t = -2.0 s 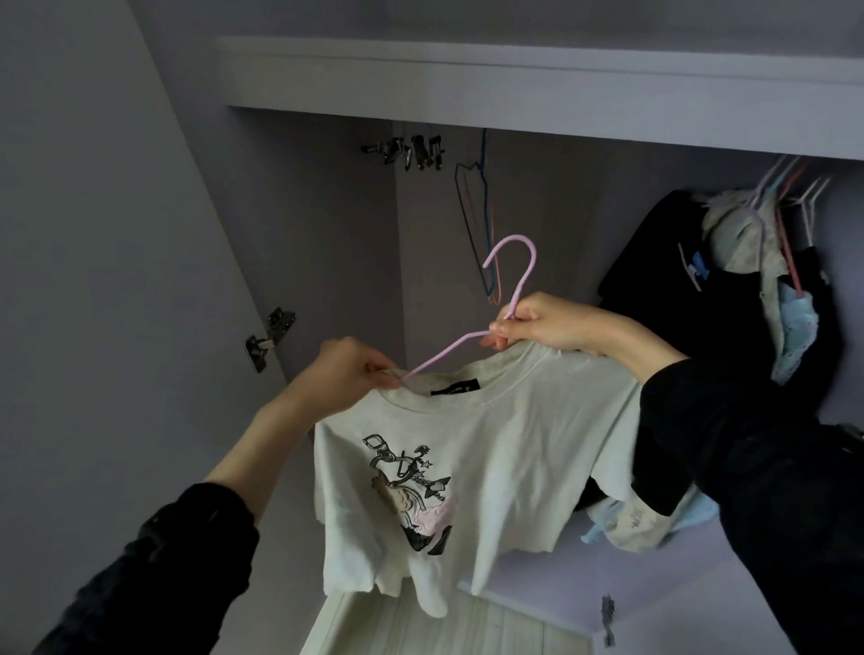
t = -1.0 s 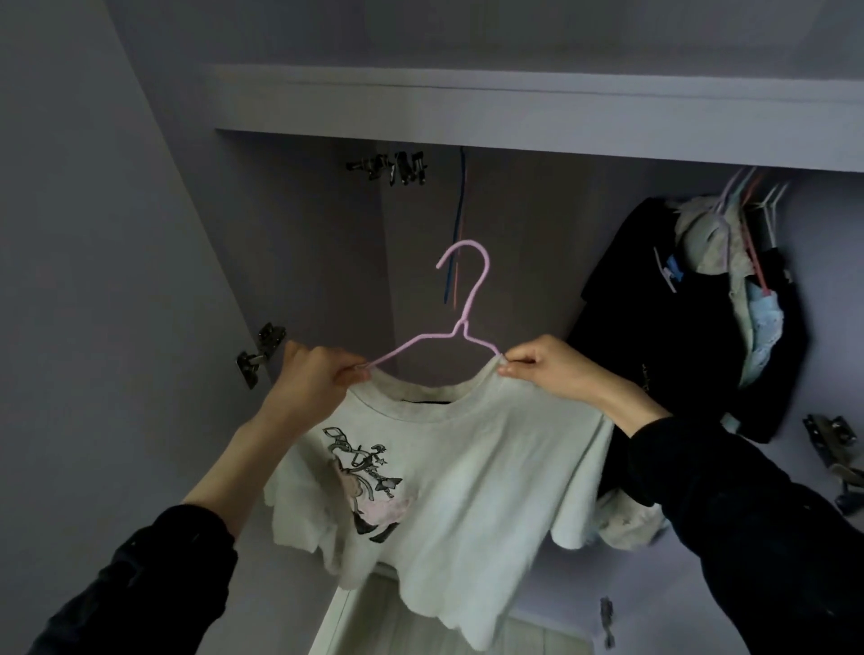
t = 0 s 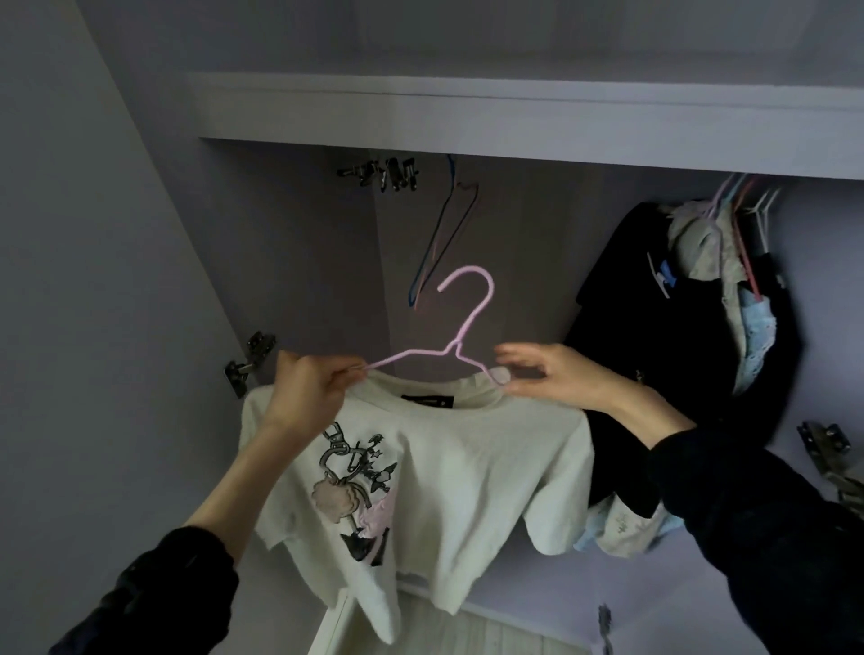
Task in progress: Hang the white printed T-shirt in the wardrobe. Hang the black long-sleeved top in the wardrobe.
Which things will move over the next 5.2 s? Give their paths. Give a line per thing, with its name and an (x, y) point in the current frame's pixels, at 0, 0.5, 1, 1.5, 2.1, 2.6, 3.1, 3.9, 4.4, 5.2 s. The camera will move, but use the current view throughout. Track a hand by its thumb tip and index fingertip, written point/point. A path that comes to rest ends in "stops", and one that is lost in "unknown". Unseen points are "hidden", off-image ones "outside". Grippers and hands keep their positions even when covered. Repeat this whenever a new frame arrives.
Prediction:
white printed T-shirt: (425, 479) (449, 507) (552, 535) (564, 502) (601, 400) (591, 390) (593, 393) (646, 372) (622, 361) (622, 361)
lilac-pink plastic hanger: (454, 348) (448, 374) (549, 360) (603, 341) (659, 237) (668, 213) (680, 217) (718, 206) (717, 212) hidden
left hand: (361, 363)/(364, 358) (373, 388)/(364, 349) (414, 430)/(400, 406) (464, 354)/(473, 319) (531, 233)/(594, 159) (517, 207)/(583, 132) (524, 212)/(586, 130) (521, 220)/(578, 132) (513, 312)/(509, 257) outside
right hand: (500, 388)/(488, 354) (455, 383)/(440, 406) (551, 340)/(563, 378) (616, 355)/(575, 368) (643, 255)/(615, 247) (662, 210)/(642, 200) (686, 204)/(659, 199) (690, 251)/(693, 216) (557, 317)/(551, 289) outside

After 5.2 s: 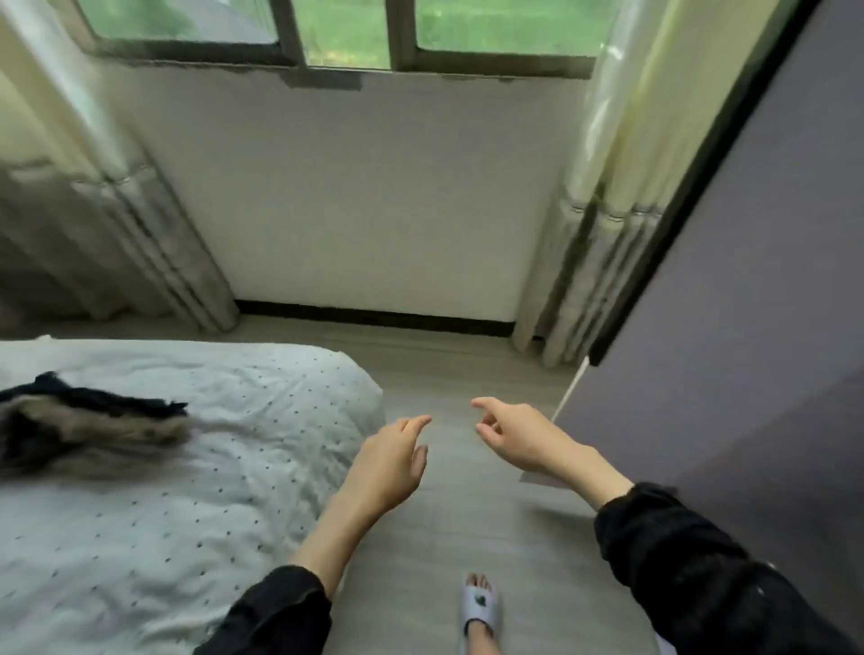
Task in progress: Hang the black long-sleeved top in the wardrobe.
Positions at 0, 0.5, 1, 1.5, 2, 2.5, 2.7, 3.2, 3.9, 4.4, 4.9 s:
black long-sleeved top: (81, 396) (81, 396) outside outside outside outside (62, 337) (407, 387) (639, 495) outside outside
left hand: (424, 439)/(427, 407) (135, 462)/(131, 439) (5, 520)/outside (29, 550)/(18, 537) (1, 482)/outside (144, 396)/(120, 343) (229, 363)/(232, 343) (428, 403)/(428, 395) (572, 473)/(563, 469) (826, 472)/(796, 466) outside
right hand: (474, 420)/(468, 394) (192, 401)/(189, 396) (81, 418)/(89, 402) (88, 429)/(91, 426) (60, 396)/(60, 389) (175, 367)/(181, 368) (261, 337)/(260, 336) (548, 389)/(541, 380) outside outside outside

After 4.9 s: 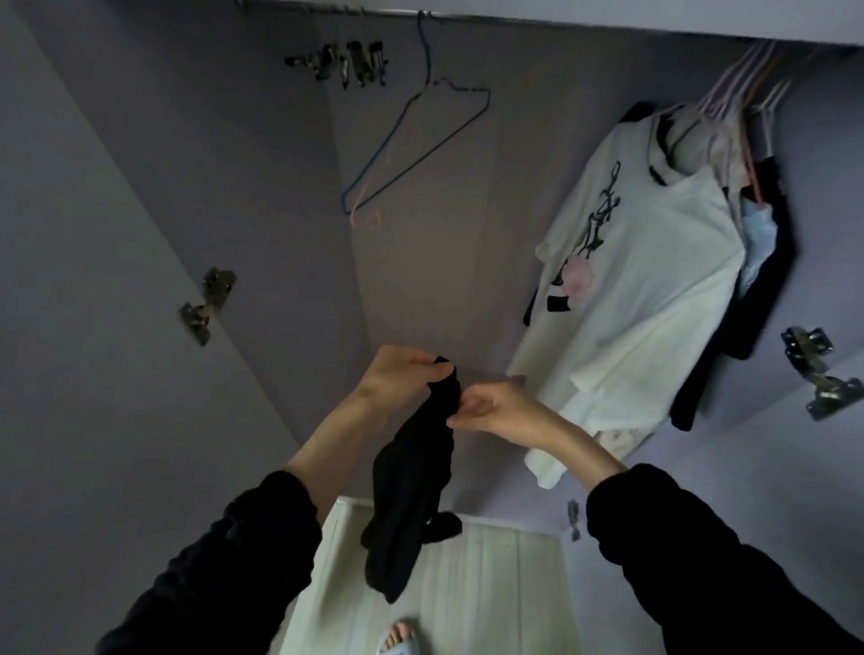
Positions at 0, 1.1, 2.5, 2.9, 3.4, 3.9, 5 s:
black long-sleeved top: (409, 479) (538, 360) (491, 356) (473, 378) (383, 390) (308, 377) (412, 407)
pink hanger with metal hook: (408, 142) (408, 142) (408, 142) (408, 142) (408, 142) (414, 159) (545, 312)
left hand: (450, 366)/(453, 374) (470, 362)/(472, 364) (360, 309)/(360, 310) (343, 290)/(355, 284) (316, 275)/(320, 282) (295, 273)/(304, 270) (371, 302)/(384, 293)
right hand: (445, 423)/(450, 416) (592, 228)/(581, 229) (626, 261)/(586, 257) (560, 292)/(575, 301) (445, 257)/(435, 255) (382, 145)/(377, 156) (549, 286)/(543, 311)

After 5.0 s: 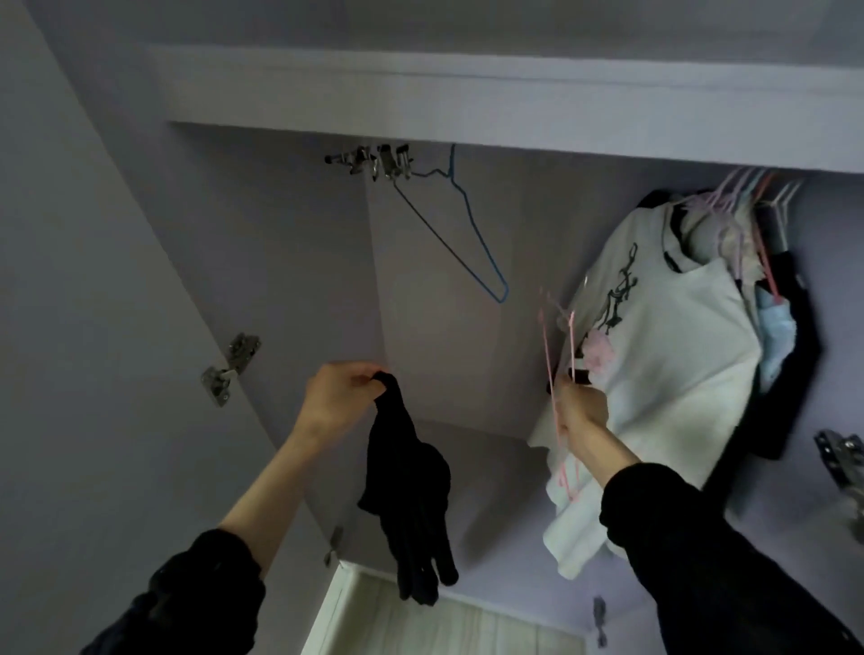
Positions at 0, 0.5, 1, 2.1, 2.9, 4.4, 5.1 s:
black long-sleeved top: (408, 493) (427, 547) (421, 552) (364, 507) (425, 492) (421, 479) (418, 479)
pink hanger with metal hook: (560, 392) (625, 474) (531, 366) (519, 323) (451, 406) (430, 347) (421, 355)
left hand: (377, 382)/(390, 374) (410, 421)/(414, 425) (391, 412)/(389, 422) (355, 339)/(359, 338) (322, 354)/(330, 355) (320, 351)/(338, 348) (308, 366)/(326, 365)
right hand: (559, 371)/(553, 395) (640, 424)/(626, 438) (587, 386)/(594, 431) (541, 353)/(559, 398) (504, 372)/(530, 412) (541, 380)/(531, 372) (526, 388)/(506, 345)

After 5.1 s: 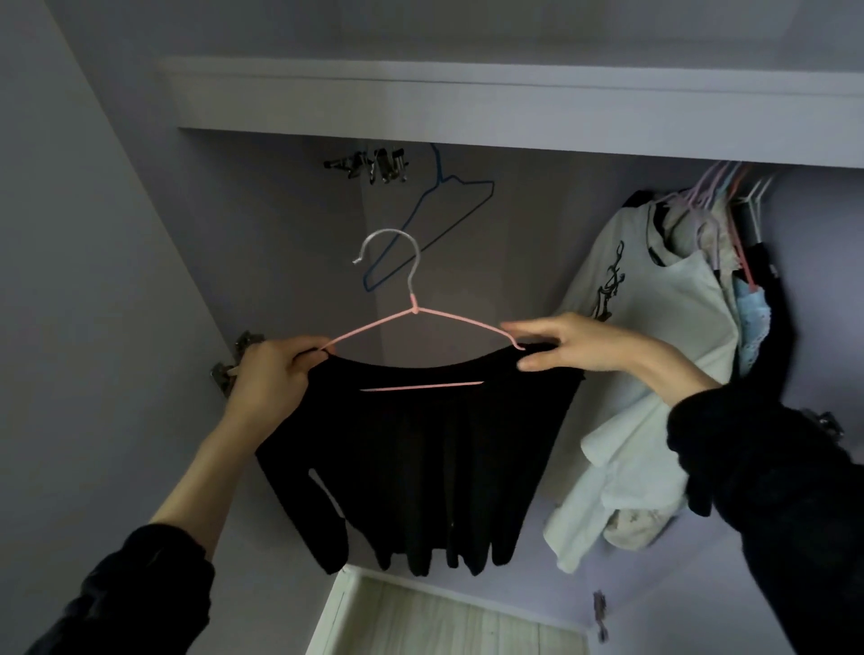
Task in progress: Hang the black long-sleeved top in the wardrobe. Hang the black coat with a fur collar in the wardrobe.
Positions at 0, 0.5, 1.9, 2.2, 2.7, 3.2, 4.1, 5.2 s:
black long-sleeved top: (419, 452) (445, 476) (588, 393) (594, 365) (605, 357) (610, 343) stops
pink hanger with metal hook: (419, 340) (470, 353) (641, 256) (662, 223) (669, 239) (665, 232) stops
left hand: (311, 353)/(328, 352) (324, 383)/(323, 382) (546, 217)/(620, 120) (541, 217)/(622, 118) (555, 218)/(623, 118) (528, 276)/(557, 213) outside unknown
right hand: (518, 369)/(498, 331) (462, 312)/(473, 341) (637, 248)/(629, 218) (670, 192)/(656, 170) (685, 215)/(679, 211) (622, 274)/(621, 237) outside unknown

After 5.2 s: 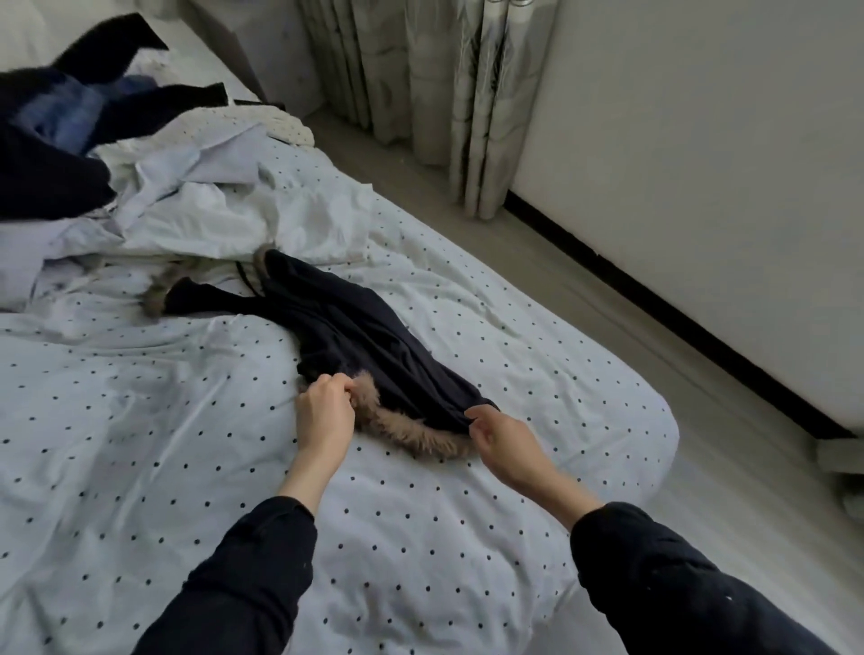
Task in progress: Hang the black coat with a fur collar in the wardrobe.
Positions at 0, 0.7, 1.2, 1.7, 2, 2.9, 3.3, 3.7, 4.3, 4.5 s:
black coat with fur collar: (351, 351) (519, 455) hidden hidden hidden hidden hidden hidden hidden hidden
left hand: (338, 392)/(348, 375) (608, 459)/(616, 468) outside unknown
right hand: (478, 423)/(465, 409) (658, 535)/(660, 486) outside unknown

